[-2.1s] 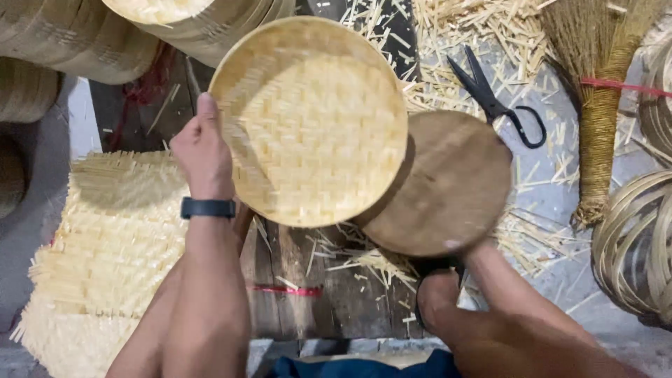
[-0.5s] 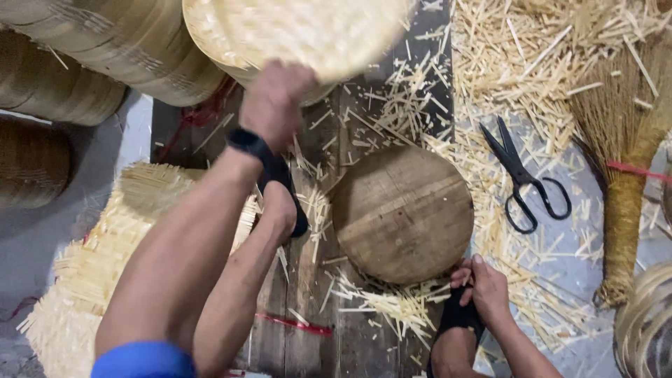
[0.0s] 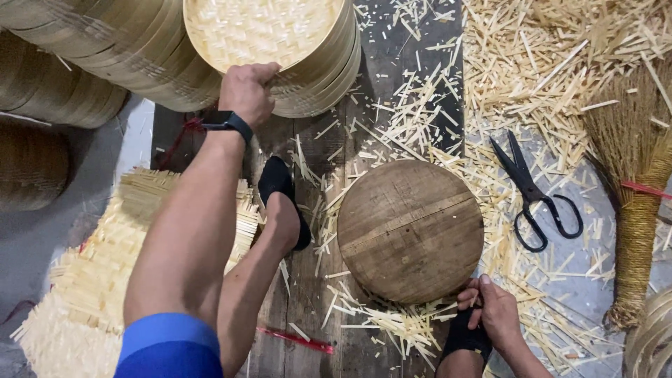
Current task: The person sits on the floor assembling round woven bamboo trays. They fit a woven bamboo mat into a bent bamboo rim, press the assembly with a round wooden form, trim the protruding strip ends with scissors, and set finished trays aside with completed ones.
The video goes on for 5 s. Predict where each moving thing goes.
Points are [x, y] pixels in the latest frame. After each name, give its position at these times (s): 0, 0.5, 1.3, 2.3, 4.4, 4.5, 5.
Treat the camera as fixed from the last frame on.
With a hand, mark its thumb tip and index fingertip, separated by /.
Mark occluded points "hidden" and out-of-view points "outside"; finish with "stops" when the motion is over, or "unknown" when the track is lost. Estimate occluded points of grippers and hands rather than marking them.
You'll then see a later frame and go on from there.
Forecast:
round woven bamboo tray: [264, 19] [246, 81] [246, 81] [246, 81] [246, 81] [246, 81] hidden
woven bamboo mat: [121, 247] [151, 248] [187, 172] [401, 211] [390, 206] stops
bent bamboo rim hoop: hidden hidden hidden hidden [603, 289] [518, 315] outside
left hand: [264, 81]/[278, 61] [236, 254]/[200, 213] [189, 259]/[196, 229] [346, 212]/[336, 210] [446, 209]/[474, 184] [395, 210]/[419, 215] [337, 247]/[347, 301]
right hand: [484, 277]/[466, 288] [482, 263]/[465, 274] [495, 247]/[471, 248] [399, 252]/[406, 218] outside [658, 246]/[649, 201] [346, 308]/[365, 292]

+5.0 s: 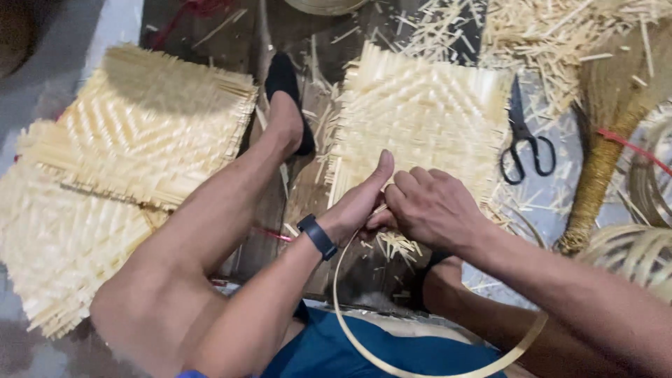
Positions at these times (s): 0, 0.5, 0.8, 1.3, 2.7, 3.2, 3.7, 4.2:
bent bamboo rim hoop: [441, 289] [411, 178] [414, 144] [407, 119] [403, 135] [402, 137] [403, 132] [419, 131]
left hand: [382, 156]/[384, 212] [296, 124]/[323, 142] [304, 93]/[314, 109] [306, 88]/[315, 104] [339, 128]/[332, 122] [336, 128]/[330, 125] [338, 125]/[333, 122] [413, 68]/[407, 45]
right hand: [384, 218]/[404, 204] [496, 96]/[471, 98] [537, 94]/[508, 122] [530, 109]/[491, 123] [477, 148]/[483, 143] [474, 153]/[481, 151] [475, 149]/[476, 149] [380, 192]/[398, 148]

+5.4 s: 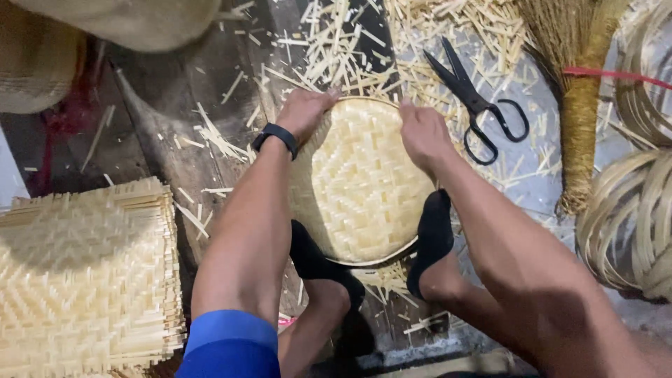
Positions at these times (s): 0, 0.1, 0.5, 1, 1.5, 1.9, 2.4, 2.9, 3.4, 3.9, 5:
round wooden form: hidden hidden hidden hidden hidden hidden [383, 192] [365, 200] [348, 193] [352, 197] [351, 190]
woven bamboo mat: [359, 178] [360, 177] [367, 194] [350, 183] [347, 137] [364, 189] [394, 92] [377, 125] [352, 116] [349, 120] [325, 120]
bent bamboo rim hoop: [359, 181] [360, 179] [367, 191] [352, 181] [347, 138] [364, 190] [381, 189] [364, 199] [347, 192] [351, 196] [350, 190]
black scissors: [477, 104] [477, 104] [477, 104] [477, 104] [477, 104] [477, 104] [477, 104] [476, 116] [486, 167] [447, 154] [431, 133]
left hand: [336, 94]/[325, 119] [335, 90]/[325, 116] [301, 99]/[290, 83] [270, 132]/[281, 150] [249, 141]/[234, 139] [276, 181]/[297, 184] [265, 184]/[296, 166] [398, 154]/[316, 163] [398, 194]/[362, 150] [401, 200]/[369, 150] [413, 183]/[354, 167]
right hand: [404, 97]/[408, 126] [405, 96]/[409, 128] [304, 84]/[322, 84] [307, 109]/[326, 100] [521, 142]/[523, 132] [446, 143]/[429, 162] [480, 147]/[450, 163] [488, 150]/[506, 133] [476, 188]/[492, 188] [460, 167]/[482, 170] [449, 156]/[474, 147]

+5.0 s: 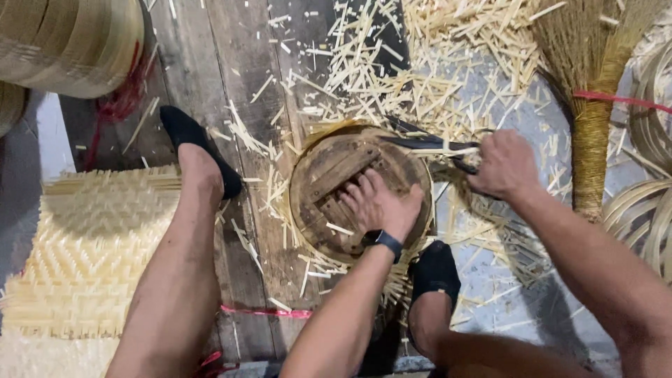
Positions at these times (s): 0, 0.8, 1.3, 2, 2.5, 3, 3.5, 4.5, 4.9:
round wooden form: [360, 195] [363, 198] [362, 199] [358, 202] [360, 206] [360, 208] [357, 202] [354, 209] [359, 207]
woven bamboo mat: [341, 128] [311, 148] [325, 137] [343, 136] [333, 139] [321, 141] [339, 132] hidden hidden
bent bamboo rim hoop: [360, 195] [363, 198] [362, 200] [357, 203] [359, 207] [359, 208] [357, 203] [355, 210] [359, 208]
black scissors: [446, 148] [444, 148] [448, 147] [411, 148] [411, 146] [415, 148] [415, 144] [452, 192] [473, 183]
left hand: [419, 192]/[365, 173] [401, 239]/[383, 189] [378, 266]/[387, 208] [402, 206]/[357, 165] [395, 234]/[378, 173] [377, 252]/[393, 194] [402, 217]/[361, 185] [394, 241]/[378, 198] [397, 240]/[381, 198]
right hand: [461, 171]/[488, 163] [475, 157]/[492, 158] [475, 166]/[489, 156] [435, 163]/[455, 151] [428, 164]/[462, 155] [438, 158]/[458, 157] [438, 156]/[454, 151] [457, 210]/[481, 191] [484, 204]/[502, 207]

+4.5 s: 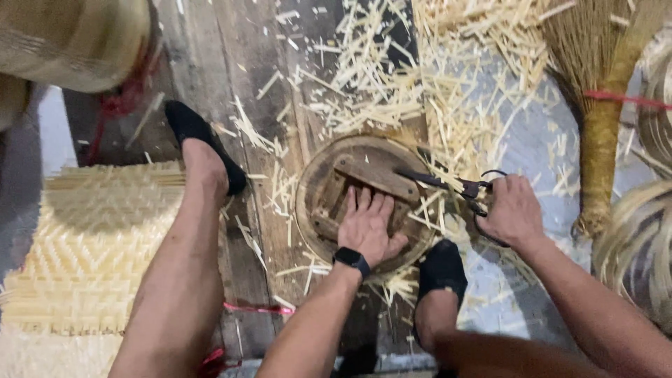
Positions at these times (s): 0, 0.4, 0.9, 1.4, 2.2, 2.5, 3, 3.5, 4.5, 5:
round wooden form: [363, 204] [369, 202] [370, 201] [370, 199] [378, 210] [376, 209] [376, 209] [364, 214] [368, 179] [384, 180]
bent bamboo rim hoop: [363, 204] [368, 202] [370, 201] [370, 199] [373, 211] [371, 212] [368, 208] [363, 213] [369, 177] [364, 164]
black scissors: [464, 187] [487, 178] [466, 161] [462, 148] [503, 137] stops
left hand: [403, 236]/[388, 192] [406, 236]/[390, 193] [405, 241]/[392, 194] [392, 253]/[395, 201] [388, 123]/[380, 122] [412, 151]/[394, 153] [334, 106]/[327, 134] [315, 171]/[306, 170] [343, 239]/[336, 242] [342, 224]/[316, 207]
right hand: [469, 205]/[495, 187] [496, 200]/[516, 203] [478, 174]/[504, 177] [486, 164]/[499, 162] [494, 175]/[521, 147] [430, 190]/[437, 193] [506, 152]/[491, 160] [432, 224]/[437, 220] [434, 205]/[441, 207] [400, 177]/[382, 167]

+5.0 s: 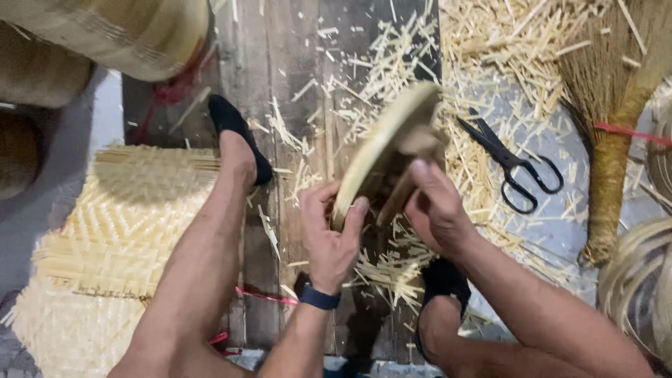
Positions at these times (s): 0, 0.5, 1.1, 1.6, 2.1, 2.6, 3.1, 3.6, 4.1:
round wooden form: [404, 163] [488, 251] [449, 194] [386, 193] [396, 187] [401, 187] [403, 190] hidden hidden
woven bamboo mat: [373, 147] [350, 190] hidden hidden hidden hidden hidden hidden hidden
bent bamboo rim hoop: [384, 155] [350, 190] hidden hidden hidden hidden hidden hidden hidden
woven bamboo mat: [126, 223] [126, 223] [126, 223] [120, 223] [130, 220] [82, 217] [183, 227] [394, 193] [390, 187]
woven bamboo mat: hidden hidden hidden hidden hidden [184, 221] [180, 216] [172, 207] [172, 207]
left hand: [363, 202]/[340, 188] [313, 232]/[308, 223] [246, 146]/[241, 149] [171, 241]/[165, 238] [148, 236]/[104, 221] [70, 209]/[76, 214] [169, 297]/[205, 293] [336, 218]/[313, 205] [334, 203]/[310, 191]
right hand: [416, 166]/[398, 161] [561, 258]/[533, 254] [529, 186]/[494, 167] [466, 202]/[426, 206] [464, 207]/[440, 202] [467, 207]/[442, 208] [511, 189]/[488, 190] [483, 230]/[491, 235] [392, 229]/[392, 195]

